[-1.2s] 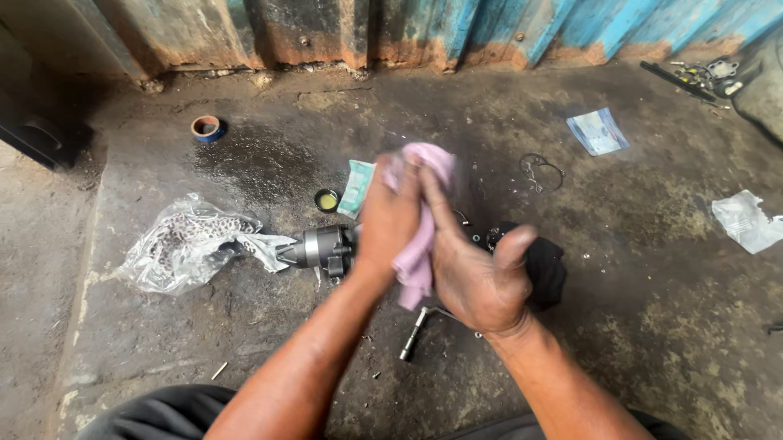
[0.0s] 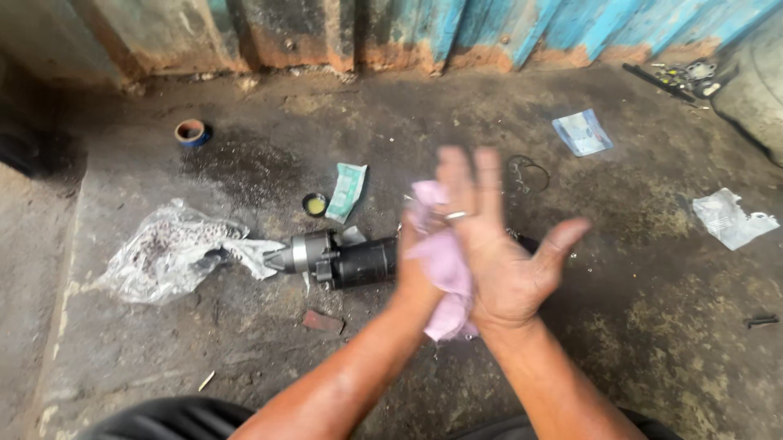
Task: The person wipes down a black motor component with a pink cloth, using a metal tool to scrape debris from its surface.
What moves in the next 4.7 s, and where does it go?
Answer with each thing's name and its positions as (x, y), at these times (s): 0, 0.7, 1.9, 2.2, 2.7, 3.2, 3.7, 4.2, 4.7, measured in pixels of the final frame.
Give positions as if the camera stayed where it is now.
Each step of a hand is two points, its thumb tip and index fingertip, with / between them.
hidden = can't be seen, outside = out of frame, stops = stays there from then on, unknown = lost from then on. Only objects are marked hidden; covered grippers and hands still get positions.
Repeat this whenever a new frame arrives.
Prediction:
pink cloth: (445, 266) (435, 235) (416, 243) (389, 228) (423, 212) (428, 227) (403, 202) (388, 179) (464, 220)
left hand: (450, 219)/(446, 192) (468, 213)/(463, 211) (421, 213)/(421, 211) (373, 179)/(387, 188) (419, 183)/(427, 191) (451, 209)/(441, 181) (435, 204)/(426, 177) (405, 188)/(400, 180) (485, 265)/(481, 193)
right hand: (590, 226)/(492, 146) (483, 221)/(489, 145) (404, 279)/(402, 193) (386, 286)/(385, 200) (427, 215)/(403, 201) (542, 207)/(462, 169) (569, 187)/(463, 147) (455, 218)/(390, 211) (451, 229)/(387, 221)

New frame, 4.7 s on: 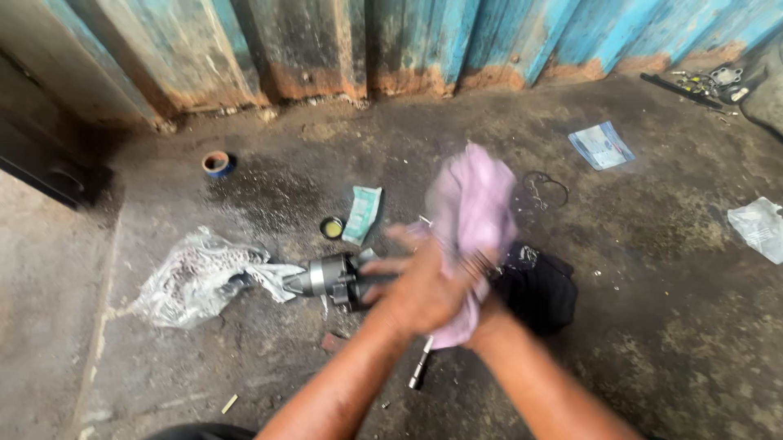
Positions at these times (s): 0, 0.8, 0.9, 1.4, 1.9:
pink cloth: (470, 226) (482, 237) (451, 257) (452, 251) (442, 267)
left hand: (492, 271)/(485, 198) (449, 246)/(442, 222) (446, 243)/(429, 221) (430, 218)/(418, 197) (440, 213)/(453, 212)
right hand: (456, 235)/(393, 229) (408, 265)/(412, 200) (407, 290)/(402, 226) (427, 266)/(414, 206) (568, 194)/(491, 144)

